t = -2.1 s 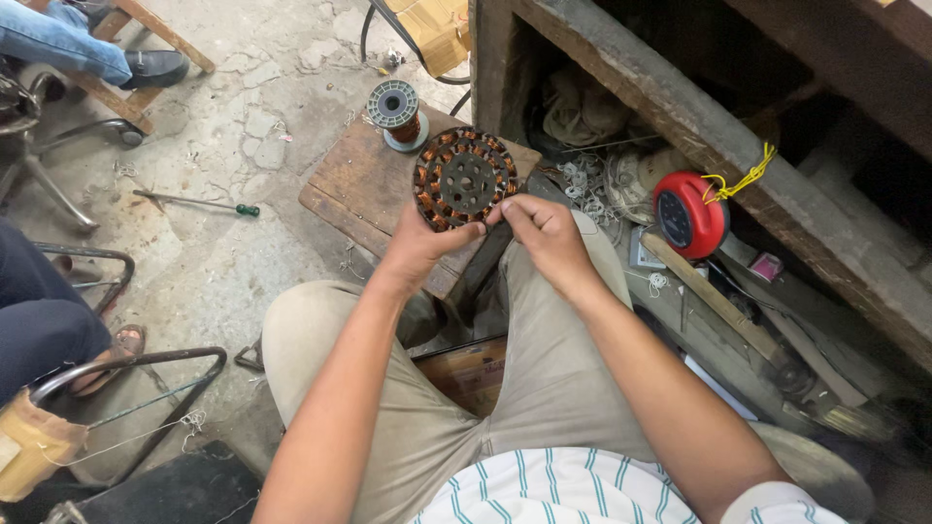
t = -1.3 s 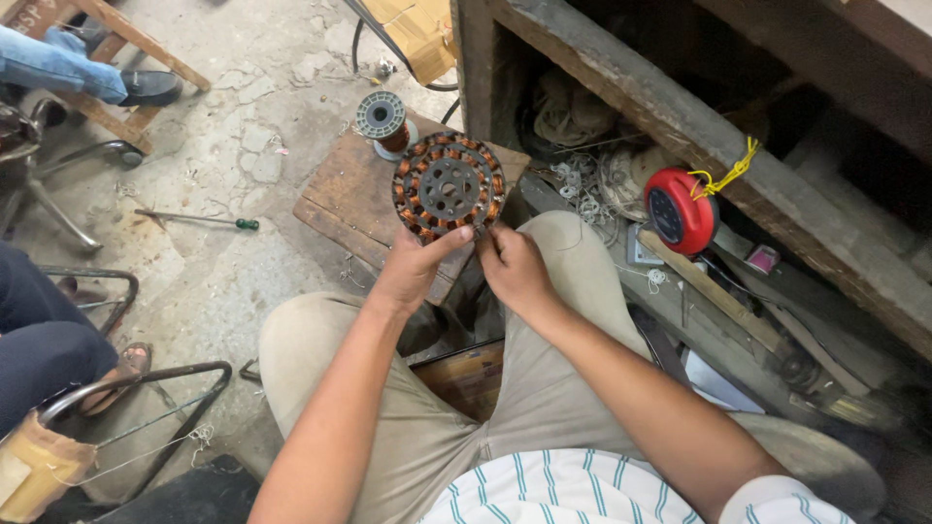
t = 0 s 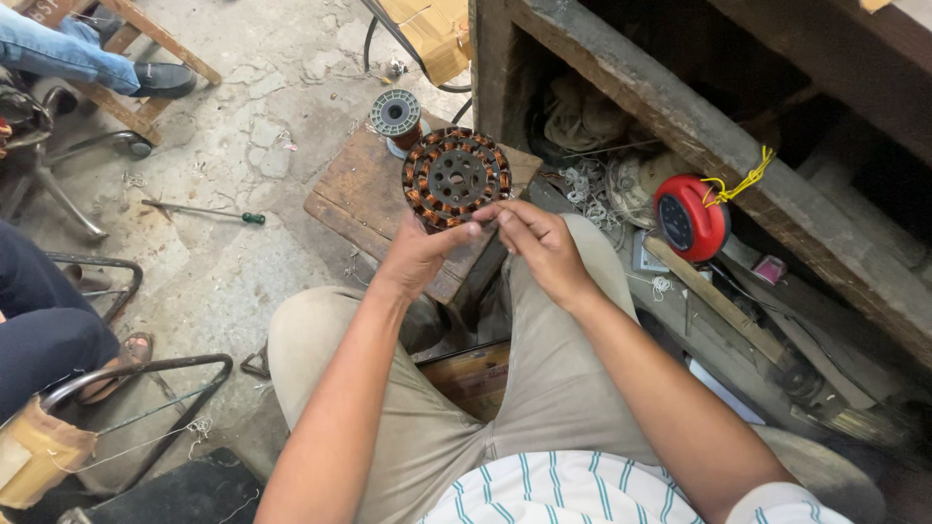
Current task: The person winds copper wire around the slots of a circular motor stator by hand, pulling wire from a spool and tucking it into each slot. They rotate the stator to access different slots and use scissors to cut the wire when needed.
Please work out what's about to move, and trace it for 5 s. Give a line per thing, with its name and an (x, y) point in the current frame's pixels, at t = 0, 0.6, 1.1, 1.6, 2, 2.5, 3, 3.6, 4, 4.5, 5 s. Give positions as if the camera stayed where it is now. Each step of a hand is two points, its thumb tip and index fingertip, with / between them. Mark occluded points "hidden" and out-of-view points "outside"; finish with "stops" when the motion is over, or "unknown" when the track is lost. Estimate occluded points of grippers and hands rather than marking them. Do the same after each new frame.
circular motor stator with copper coils: (456, 178) (447, 180) (449, 183) (451, 181) (453, 182) (455, 180) (474, 206) (477, 209) (478, 205) (425, 164) (428, 164)
left hand: (473, 230)/(465, 191) (460, 222)/(458, 193) (456, 219)/(465, 209) (459, 214)/(472, 202) (461, 214)/(470, 201) (453, 223)/(468, 210) (460, 259)/(479, 245) (460, 256)/(491, 241) (465, 248)/(493, 240) (449, 207)/(441, 182) (457, 216)/(446, 187)
right hand: (503, 216)/(481, 219) (490, 221)/(467, 217) (485, 225)/(463, 215) (489, 224)/(470, 206) (492, 229)/(475, 204) (475, 258)/(457, 224) (471, 288)/(441, 281) (473, 283)/(444, 274) (476, 280)/(452, 266) (480, 240)/(465, 220) (498, 226)/(479, 223)

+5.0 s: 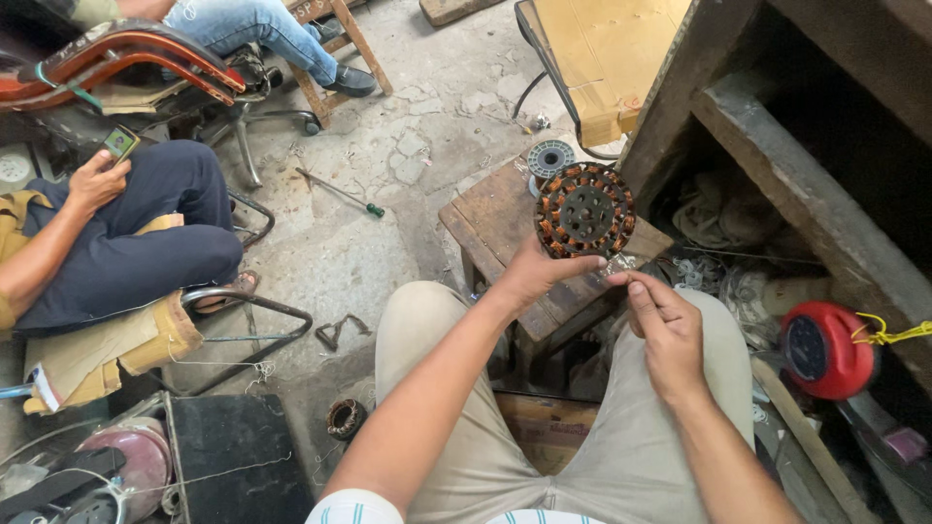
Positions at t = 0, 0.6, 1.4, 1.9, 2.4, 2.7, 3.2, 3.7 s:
circular motor stator with copper coils: (585, 213) (581, 217) (612, 241) (594, 228) (603, 233) (605, 233) (586, 222) (561, 214)
left hand: (597, 265)/(592, 237) (594, 257)/(590, 231) (601, 261)/(616, 251) (588, 251)/(589, 237) (595, 258)/(596, 243) (610, 285)/(609, 257) (596, 270)/(593, 241) (580, 262)/(574, 230)
right hand: (635, 287)/(615, 278) (632, 281)/(620, 287) (606, 297)/(611, 312) (603, 300)/(596, 286) (630, 284)/(608, 287) (634, 284)/(613, 289) (633, 283)/(633, 272) (639, 288)/(635, 281)

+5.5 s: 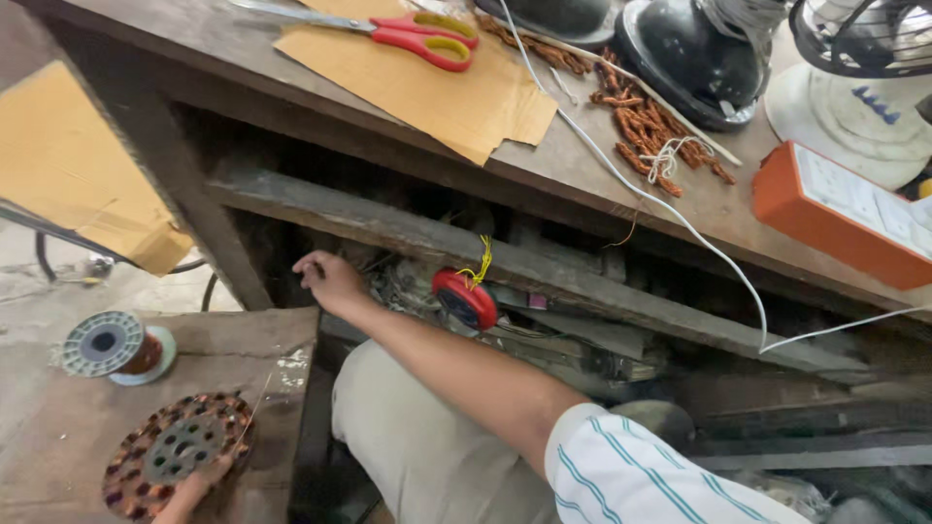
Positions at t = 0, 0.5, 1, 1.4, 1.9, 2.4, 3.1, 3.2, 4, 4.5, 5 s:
circular motor stator with copper coils: (179, 453) (203, 462) (223, 470) (200, 443) (177, 451) (128, 422) (95, 459) (97, 454) (161, 359) (173, 333) (166, 338)
right hand: (307, 265)/(300, 269) (350, 248)/(334, 251) (321, 304)/(341, 264) (294, 317)/(294, 258) (302, 340)/(295, 278) (333, 315)/(324, 261) (154, 517)/(76, 496) (168, 498)/(96, 463) (228, 362)/(204, 361) (242, 343)/(215, 341) (239, 349)/(213, 345)

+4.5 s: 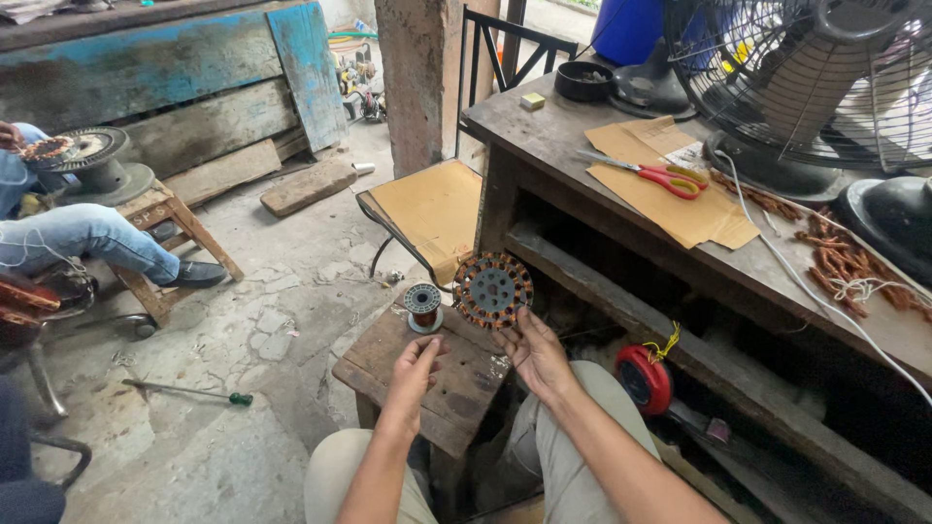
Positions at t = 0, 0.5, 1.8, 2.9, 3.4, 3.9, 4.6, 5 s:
circular motor stator with copper coils: (492, 290) (488, 290) (488, 290) (430, 349) (435, 321) (428, 326) (422, 321) (420, 318)
left hand: (436, 343)/(442, 341) (440, 346)/(446, 342) (443, 348)/(448, 345) (424, 340)/(453, 332) (451, 355)/(454, 338) (444, 353)/(442, 332) (433, 341)/(437, 325) (430, 342)/(437, 320)
right hand: (525, 312)/(507, 306) (521, 315)/(506, 308) (518, 314)/(502, 306) (460, 371)/(445, 343) (461, 361)/(453, 335) (469, 347)/(473, 324) (465, 359)/(476, 360) (462, 360)/(472, 366)

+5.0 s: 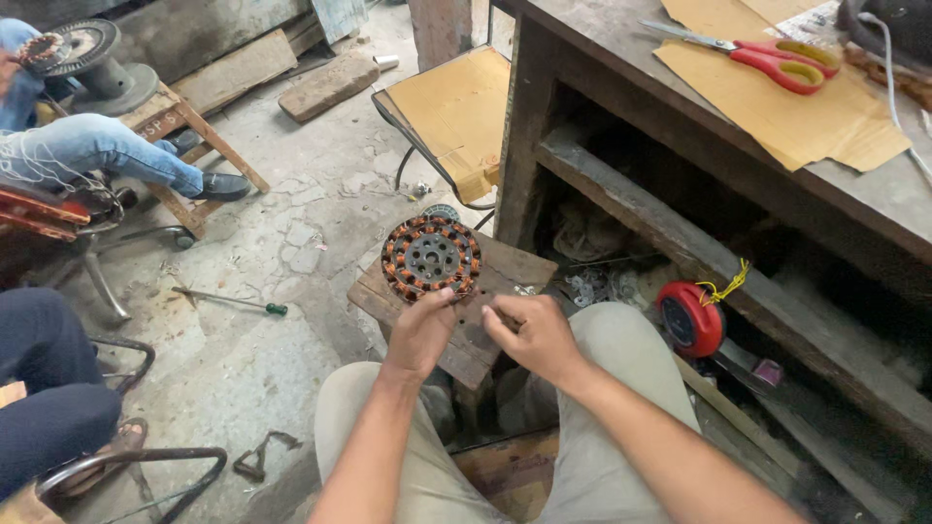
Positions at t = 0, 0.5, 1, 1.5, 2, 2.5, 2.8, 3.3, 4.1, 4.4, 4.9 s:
circular motor stator with copper coils: (431, 261) (443, 262) (449, 265) (454, 266) (456, 268) (448, 264) (446, 264) (457, 265) (449, 260) (462, 264) (437, 260)
left hand: (444, 290)/(452, 262) (456, 295)/(458, 272) (448, 287)/(459, 273) (454, 287)/(457, 270) (456, 289)/(456, 267) (467, 302)/(458, 267) (464, 297)/(454, 264) (461, 285)/(467, 268) (457, 277)/(459, 260) (483, 301)/(482, 269) (458, 292)/(447, 258)
right hand: (483, 313)/(496, 318) (474, 320)/(480, 322) (467, 325)/(472, 322) (484, 331)/(481, 330) (495, 307)/(483, 319) (497, 297)/(502, 309) (494, 300)/(501, 311) (478, 308)/(477, 317) (488, 304)/(476, 309) (515, 272)/(495, 284) (498, 303)/(492, 306)

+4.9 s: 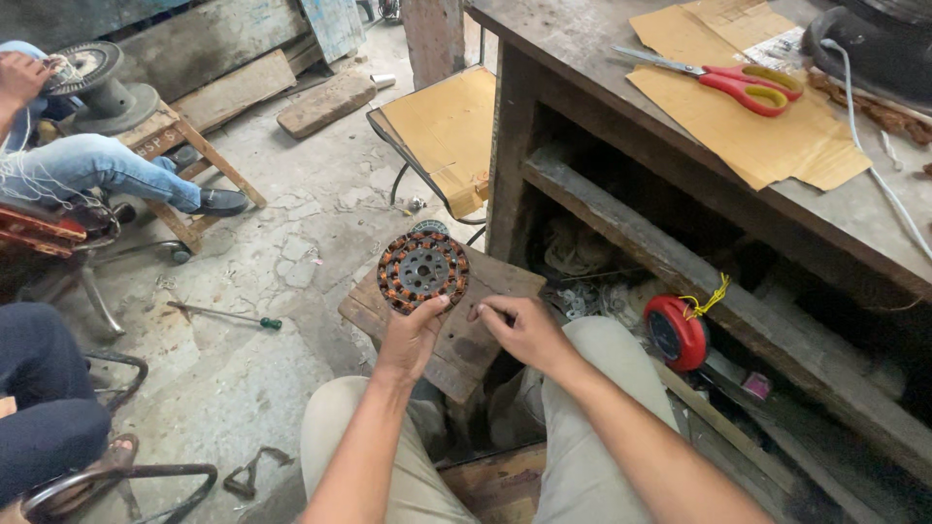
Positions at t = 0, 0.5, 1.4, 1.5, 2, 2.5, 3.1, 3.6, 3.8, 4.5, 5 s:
circular motor stator with copper coils: (424, 272) (450, 284) (440, 272) (442, 274) (427, 273) (433, 275) (443, 274) (445, 280) (444, 297) (443, 323) (452, 322)
grey spool of copper wire: (430, 230) (430, 230) (430, 230) (430, 230) (430, 230) (430, 230) (430, 230) (430, 230) (430, 230) (430, 230) (461, 230)
left hand: (443, 302)/(433, 270) (455, 303)/(455, 281) (448, 289)/(424, 257) (458, 298)/(428, 260) (450, 305)/(415, 258) (448, 304)/(443, 279) (460, 296)/(453, 280) (463, 303)/(451, 277) (460, 311)/(450, 290) (450, 322)/(405, 320) (452, 268)/(408, 220)
right hand: (483, 313)/(477, 316) (467, 331)/(465, 332) (482, 306)/(469, 317) (487, 296)/(474, 308) (484, 296)/(490, 302) (468, 313)/(472, 315) (465, 331)/(459, 334) (486, 301)/(484, 303) (485, 305)/(485, 302) (492, 326)/(479, 321) (495, 326)/(486, 324)

